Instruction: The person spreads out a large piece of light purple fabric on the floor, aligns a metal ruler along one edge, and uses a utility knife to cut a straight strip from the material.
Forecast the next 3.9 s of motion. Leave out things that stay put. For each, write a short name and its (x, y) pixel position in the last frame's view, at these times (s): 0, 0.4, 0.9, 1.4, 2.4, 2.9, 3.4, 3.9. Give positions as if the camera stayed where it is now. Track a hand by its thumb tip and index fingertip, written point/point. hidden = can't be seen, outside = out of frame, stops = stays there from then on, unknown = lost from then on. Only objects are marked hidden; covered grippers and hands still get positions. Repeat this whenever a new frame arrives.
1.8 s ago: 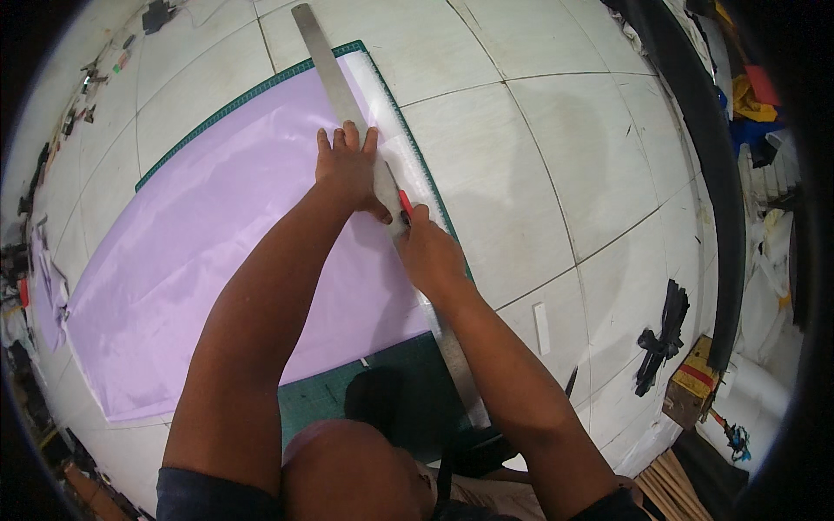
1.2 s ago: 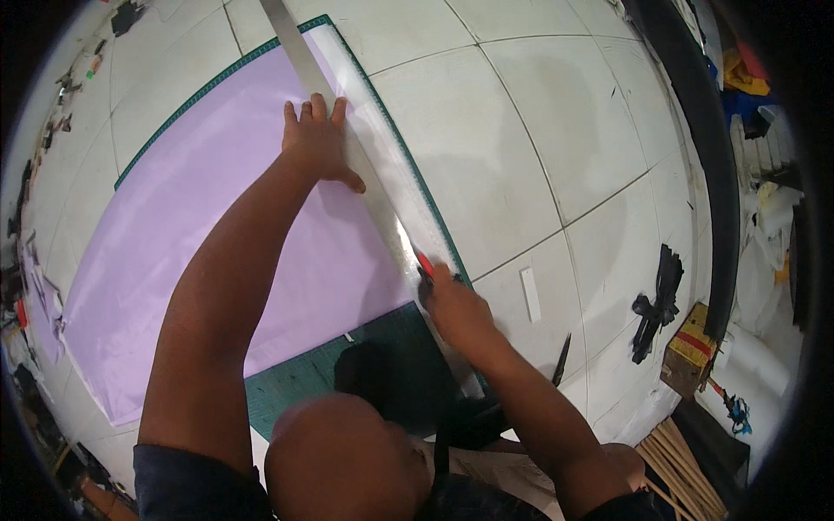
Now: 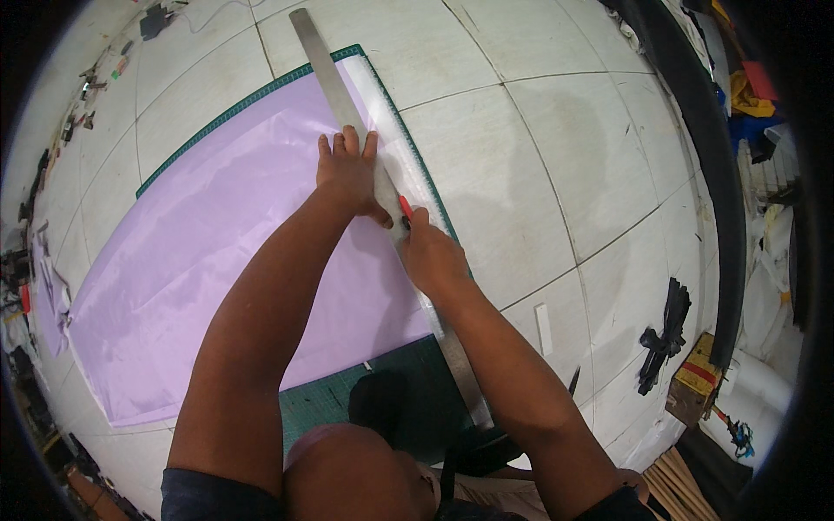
red utility knife: (405, 207) (444, 299) (499, 346) (555, 243) (389, 125) (349, 89) (373, 142) (431, 227)
long metal ruler: (387, 203) (397, 227) (401, 232) (401, 230) (376, 177) (372, 177) (366, 171) hidden
left hand: (381, 226)/(368, 131) (377, 223)/(366, 130) (374, 222)/(364, 131) (381, 224)/(368, 127) (354, 162)/(326, 82) stops
right hand: (414, 234)/(420, 226) (452, 326)/(459, 315) (484, 368)/(502, 359) (527, 248)/(542, 250) (392, 153)/(403, 147) (356, 112)/(365, 105) (382, 165)/(389, 158) (431, 252)/(443, 242)

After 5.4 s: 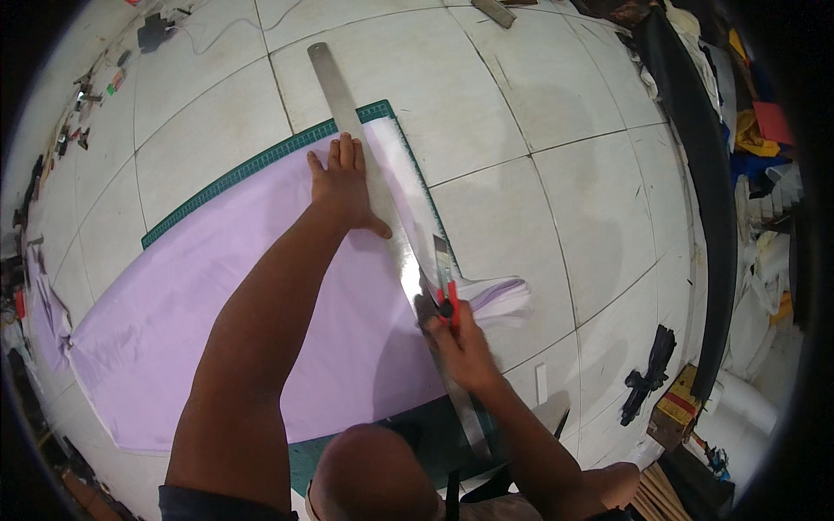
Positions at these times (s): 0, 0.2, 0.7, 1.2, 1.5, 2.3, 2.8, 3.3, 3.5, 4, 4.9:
red utility knife: (448, 302) (476, 234) (396, 174) (372, 155) (392, 195) (437, 221) (394, 172) (374, 150) (385, 186) (458, 326) (377, 170)
long metal ruler: (401, 250) (398, 252) (400, 258) (397, 258) (402, 260) (399, 254) (401, 256) (402, 256) (399, 261) (401, 258) (402, 268)
purple and white fabric strip: (424, 234) (431, 238) (459, 212) (459, 212) (459, 212) (464, 227) (484, 207) stops
right hand: (431, 322)/(436, 314) (461, 240)/(456, 236) (396, 205)/(409, 194) (376, 182)/(385, 172) (401, 222)/(406, 214) (425, 222)/(421, 218) (397, 199)/(408, 193) (381, 178)/(389, 170) (397, 217)/(399, 204) (463, 351)/(471, 343) (380, 200)/(393, 189)

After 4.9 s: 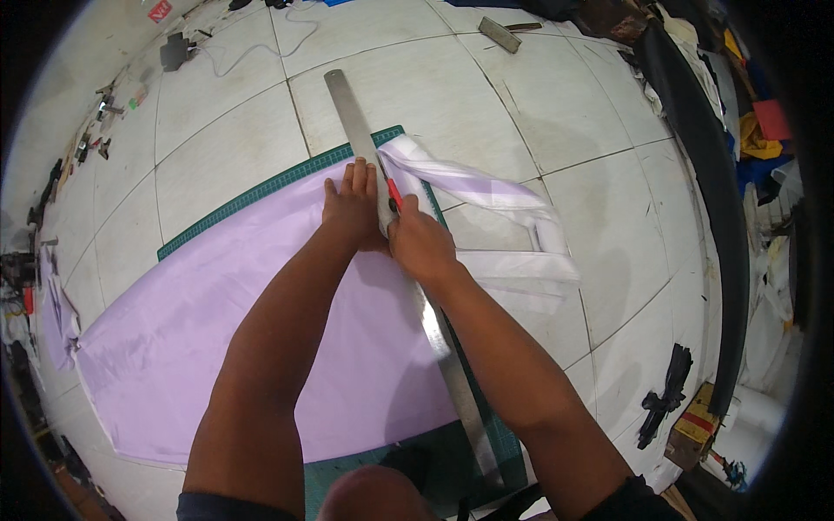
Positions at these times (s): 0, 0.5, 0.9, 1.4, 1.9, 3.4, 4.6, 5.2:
red utility knife: (394, 194) (392, 179) (450, 318) (494, 227) (560, 209) (459, 439) (526, 410) (523, 423)
long metal ruler: (417, 292) (417, 276) (417, 278) (422, 281) (416, 283) (398, 302) (400, 329) (429, 344)
purple and white fabric strip: (521, 206) (521, 206) (521, 206) (530, 218) (546, 183) (573, 182) stops
left hand: (388, 252)/(367, 166) (393, 258)/(371, 166) (394, 260)/(369, 166) (398, 256)/(374, 161) (388, 261)/(362, 167) (358, 259)/(342, 236) (368, 272)/(347, 229) (516, 418)/(520, 406)
right hand: (397, 223)/(409, 212) (401, 209)/(408, 199) (458, 346)/(467, 337) (476, 236)/(474, 232) (544, 208)/(550, 211) (445, 448)/(465, 436) (519, 417)/(530, 412) (519, 435)/(524, 422)

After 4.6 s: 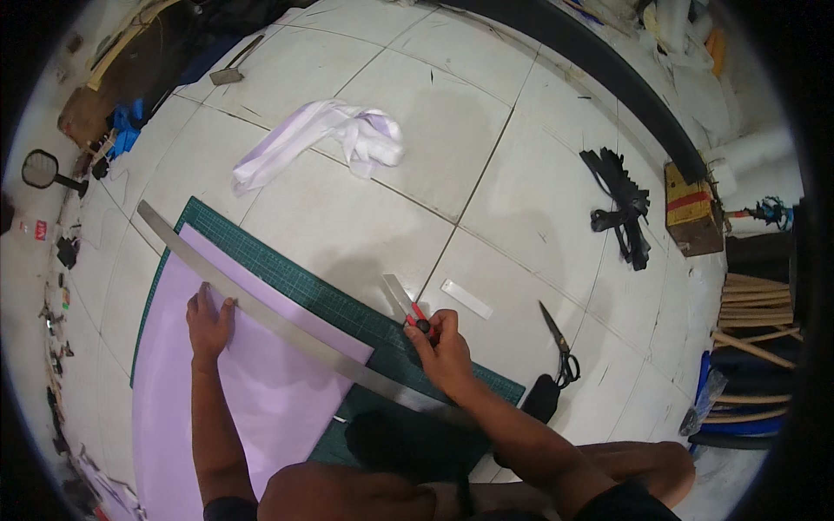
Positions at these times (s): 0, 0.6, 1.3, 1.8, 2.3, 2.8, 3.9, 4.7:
red utility knife: (420, 322) (402, 335) (390, 336) (388, 336) (392, 335) (388, 334) (397, 346) (533, 306)
long metal ruler: (280, 327) (264, 319) stops
left hand: (229, 302)/(203, 285) (383, 334)/(397, 322) (371, 338)/(394, 321) (361, 334)/(384, 319) (369, 335)/(390, 320) (364, 333)/(386, 320) (369, 334)/(390, 323) (404, 394)/(410, 392)
right hand: (411, 332)/(433, 321) (403, 349)/(402, 333) (398, 365)/(399, 348) (393, 368)/(386, 346) (398, 363)/(395, 346) (394, 363)/(389, 342) (393, 366)/(401, 341) (522, 296)/(526, 290)

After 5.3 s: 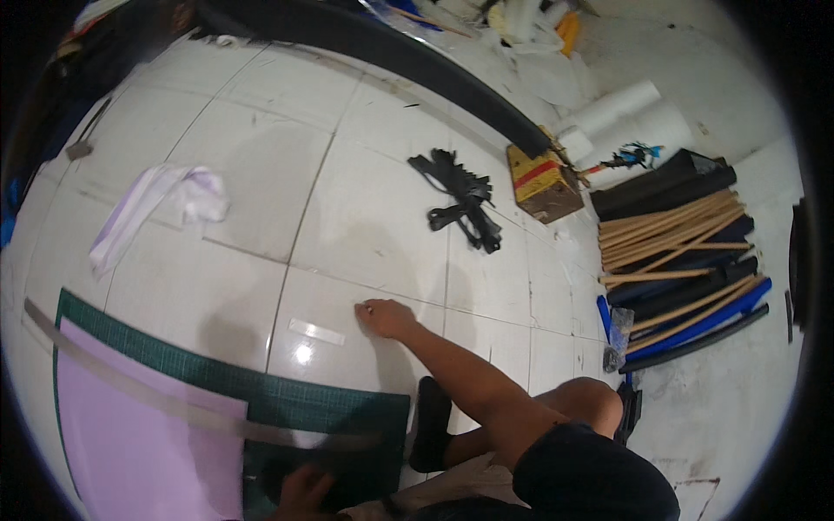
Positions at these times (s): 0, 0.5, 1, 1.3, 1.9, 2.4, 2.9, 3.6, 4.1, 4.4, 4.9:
red utility knife: (366, 309) (356, 308) (348, 289) (356, 294) (583, 221) (498, 253) (411, 336) (418, 343) (385, 345) (387, 352) (360, 351)
white spare blade case: (317, 332) (317, 332) (317, 332) (317, 332) (317, 332) (317, 332) (325, 343) (303, 374) (311, 377) (323, 381) (311, 386)
small white case cap: hidden hidden hidden hidden hidden hidden hidden (390, 361) (360, 374) (365, 379) (354, 363)
left hand: (332, 485)/(326, 477) (325, 485)/(317, 477) (324, 480)/(318, 473) (314, 476)/(308, 473) (269, 430)/(266, 430) (266, 360)/(258, 347) (316, 360)/(322, 334) (296, 390)/(295, 363) (315, 391)/(318, 363) (326, 393)/(327, 368) (314, 393)/(316, 377)
right hand: (357, 308)/(367, 307) (353, 304)/(359, 309) (353, 300)/(359, 293) (359, 310)/(364, 294) (561, 207)/(567, 209) (507, 237)/(496, 235) (406, 352)/(405, 343) (393, 358)/(394, 357) (370, 379)/(366, 366) (373, 378)/(368, 364) (357, 364)/(354, 355)

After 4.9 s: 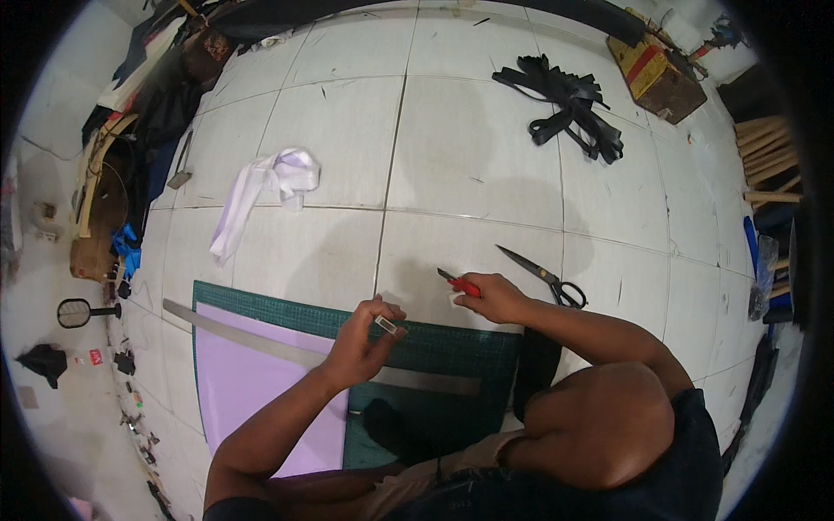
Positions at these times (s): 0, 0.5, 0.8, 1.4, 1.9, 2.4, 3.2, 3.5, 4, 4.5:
red utility knife: (464, 285) (472, 277) (480, 276) (431, 278) (432, 273) (438, 271) (440, 278) (443, 284) (442, 285) (449, 267)
white spare blade case: (387, 326) (390, 333) (400, 319) (394, 310) (389, 309) (394, 313) (411, 307) (412, 309) (394, 342) (333, 322)
small white case cap: (457, 298) hidden hidden hidden (411, 292) (413, 284) (420, 295) (419, 300) (363, 297) (316, 294)
left hand: (397, 333)/(390, 317) (405, 342)/(398, 317) (410, 326)/(410, 310) (404, 323)/(403, 303) (393, 313)/(401, 303) (401, 316)/(405, 308) (419, 310)/(420, 313) (417, 312)/(415, 312) (397, 309)/(388, 298) (326, 303)/(321, 297)
right hand: (459, 300)/(459, 290) (473, 300)/(481, 277) (467, 301)/(473, 277) (416, 301)/(409, 283) (416, 299)/(412, 281) (418, 293)/(421, 272) (421, 302)/(426, 288) (427, 305)/(428, 294) (429, 281)/(421, 276) (439, 284)/(444, 268)

